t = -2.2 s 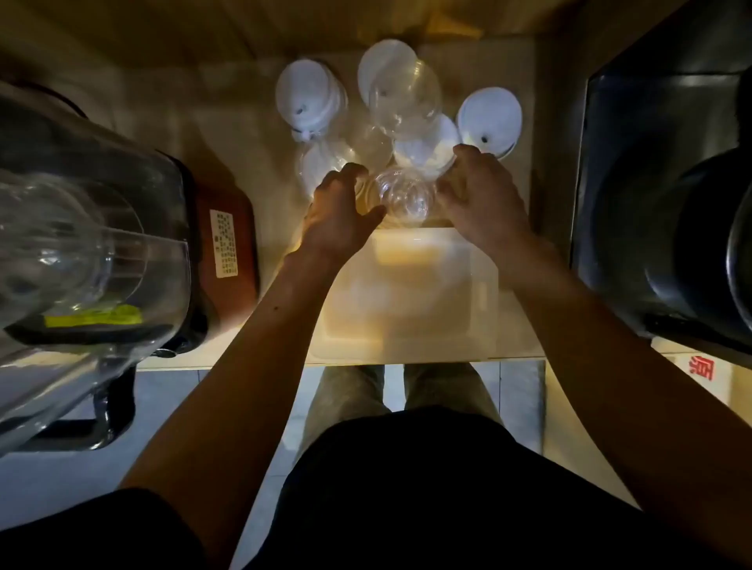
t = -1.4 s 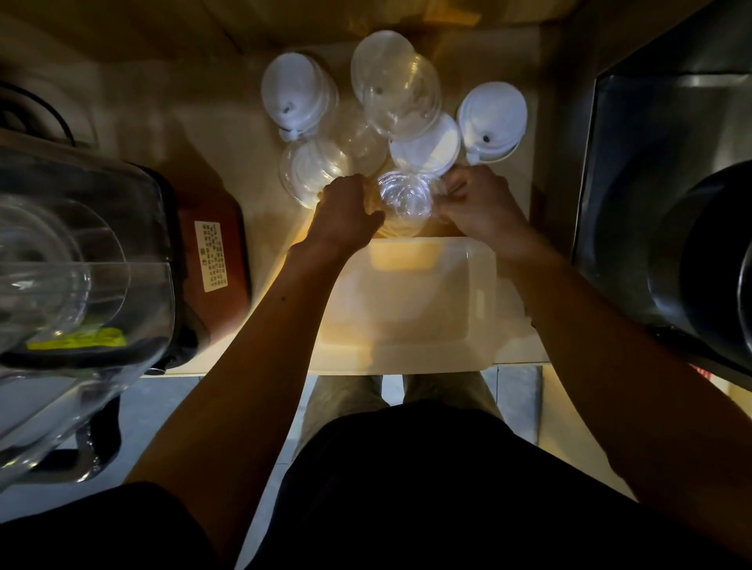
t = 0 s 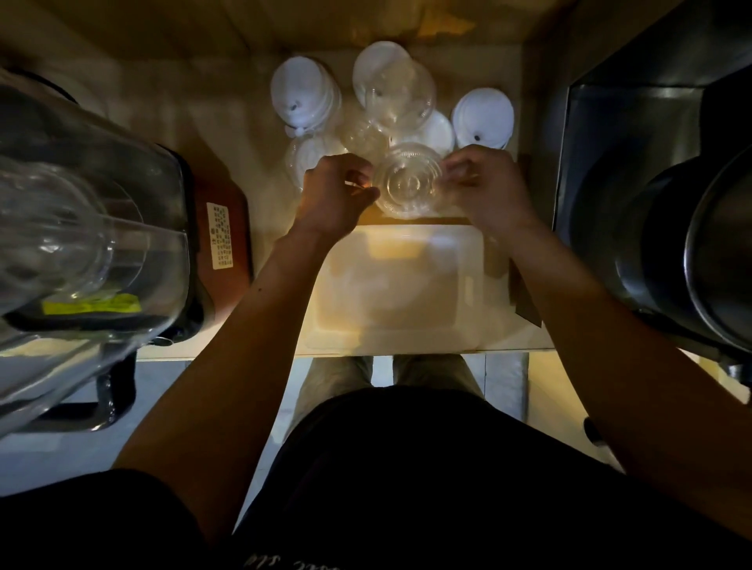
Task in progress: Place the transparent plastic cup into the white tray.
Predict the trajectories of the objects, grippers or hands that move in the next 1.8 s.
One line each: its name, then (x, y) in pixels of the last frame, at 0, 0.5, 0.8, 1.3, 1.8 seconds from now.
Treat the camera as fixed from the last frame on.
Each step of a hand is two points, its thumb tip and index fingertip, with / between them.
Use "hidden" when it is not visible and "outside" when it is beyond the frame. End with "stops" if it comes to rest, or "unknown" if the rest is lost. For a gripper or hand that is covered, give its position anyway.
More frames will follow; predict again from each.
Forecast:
transparent plastic cup: (410, 181) (388, 206) (375, 241) (363, 268) (371, 271)
left hand: (373, 193)/(370, 177) (349, 217)/(344, 200) (335, 247)/(343, 228) (324, 263)/(327, 249) (338, 274)/(332, 248)
right hand: (435, 187)/(440, 172) (416, 208)/(425, 192) (410, 239)/(417, 226) (397, 265)/(406, 254) (404, 270)/(416, 257)

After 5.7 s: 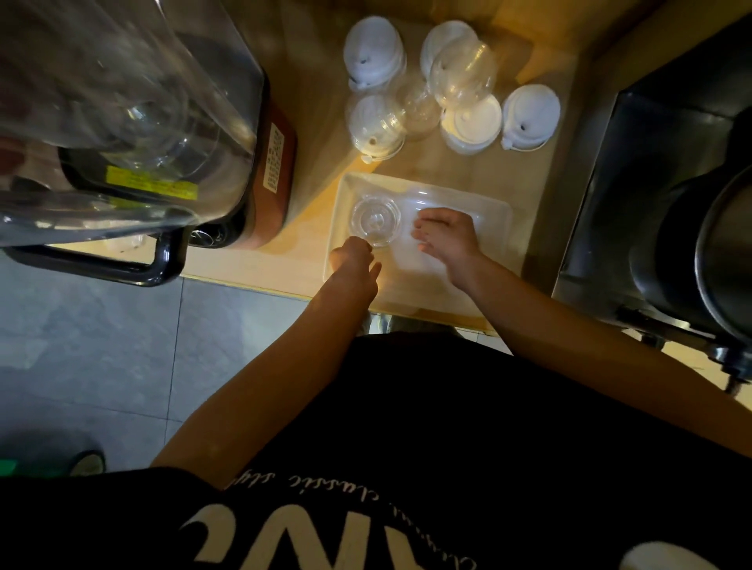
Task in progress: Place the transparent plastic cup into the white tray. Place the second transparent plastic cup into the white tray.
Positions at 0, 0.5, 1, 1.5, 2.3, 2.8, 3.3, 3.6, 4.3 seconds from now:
transparent plastic cup: (461, 74) (461, 74) (461, 74) (461, 74) (461, 74) (464, 73) (468, 62) (475, 57) (457, 121)
left hand: (369, 253)/(369, 250) (379, 238)/(377, 241) (382, 205)/(375, 186) (416, 142)/(408, 103) (454, 105)/(439, 37) (452, 100)/(435, 42) (446, 99)/(439, 30) (453, 101)/(448, 28) (427, 119)/(427, 90)
right hand: (422, 225)/(417, 214) (448, 226)/(442, 216) (468, 209)/(458, 197) (484, 131)/(495, 95) (485, 71)/(497, 34) (482, 76)/(489, 64) (485, 66)/(492, 51) (495, 60)/(496, 47) (482, 127)/(497, 92)

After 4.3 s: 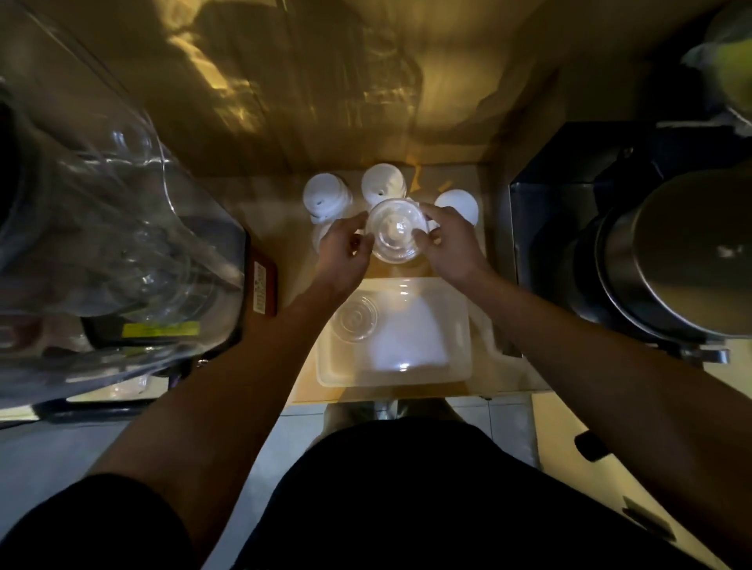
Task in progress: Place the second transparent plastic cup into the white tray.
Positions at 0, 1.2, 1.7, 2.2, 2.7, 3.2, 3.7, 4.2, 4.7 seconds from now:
transparent plastic cup: (396, 230) (368, 318) (366, 323) (356, 317) stops
left hand: (372, 234)/(368, 215) (342, 336)/(341, 323) (355, 356)/(347, 339) (352, 346)/(351, 331) (355, 352)/(345, 340) (352, 353)/(347, 337) (346, 354)/(341, 349) (356, 347)/(350, 334) (351, 324)/(339, 310)
right hand: (415, 230)/(419, 205) (384, 327)/(381, 290) (383, 332)/(382, 300) (373, 325)/(374, 297) (378, 321)/(367, 295) (381, 321)/(371, 296) (386, 323)/(381, 297) (403, 318)/(399, 294) (410, 310)/(406, 287)

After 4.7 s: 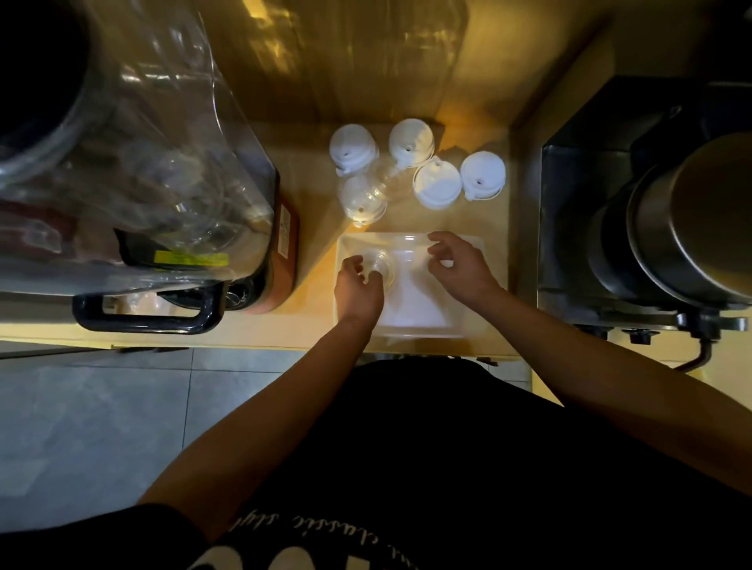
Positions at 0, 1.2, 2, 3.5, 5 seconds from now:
transparent plastic cup: (371, 190) (371, 190) (371, 186) (370, 188) (403, 199)
left hand: (373, 271)/(361, 258) (359, 200)/(341, 183) (350, 194)/(330, 184) (351, 186)/(346, 183) (381, 195)/(386, 193)
right hand: (431, 264)/(428, 241) (412, 195)/(412, 160) (388, 202)/(384, 154) (379, 213)/(372, 156) (394, 232)/(411, 165)

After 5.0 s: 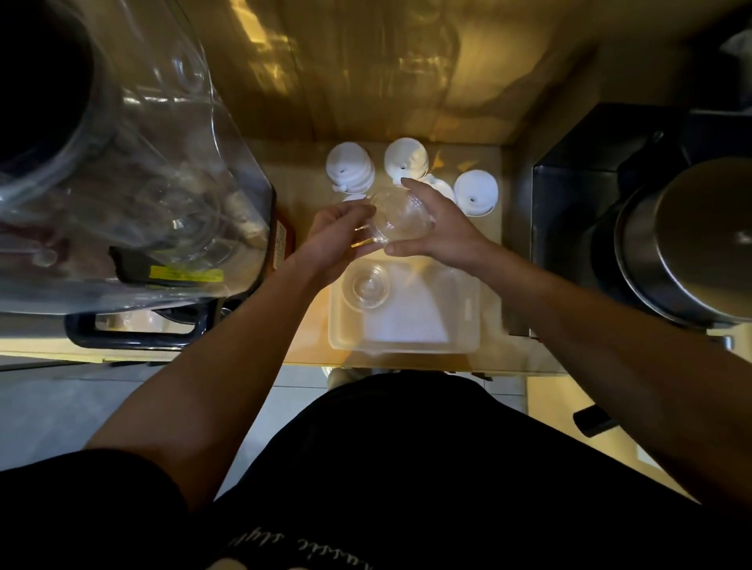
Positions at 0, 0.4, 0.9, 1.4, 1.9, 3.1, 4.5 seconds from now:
transparent plastic cup: (397, 217) (401, 222) (407, 221) (408, 234) (410, 250) (416, 259) (424, 274)
left hand: (375, 213)/(381, 211) (376, 220)/(381, 215) (382, 220)/(384, 196) (379, 233)/(384, 212) (380, 249)/(393, 235) (397, 245)/(396, 244) (405, 273)/(399, 252)
right hand: (388, 250)/(405, 184) (418, 227)/(415, 197) (427, 218)/(432, 201) (429, 226)/(427, 209) (428, 244)/(432, 227) (431, 271)/(437, 234) (439, 286)/(452, 261)

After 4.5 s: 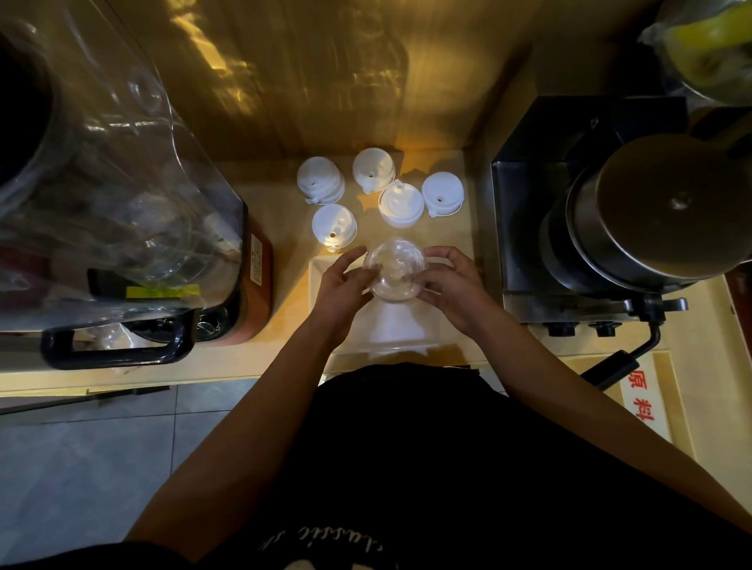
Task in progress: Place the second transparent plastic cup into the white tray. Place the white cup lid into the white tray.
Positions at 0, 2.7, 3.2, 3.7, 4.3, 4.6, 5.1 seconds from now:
transparent plastic cup: (395, 270) (345, 284) (344, 285) (352, 287) stops
right hand: (411, 280)/(421, 255) (366, 287)/(363, 275) (369, 291)/(367, 278) (378, 291)/(377, 278) (398, 284)/(396, 273) (415, 259)/(407, 250) (420, 226)/(424, 200)

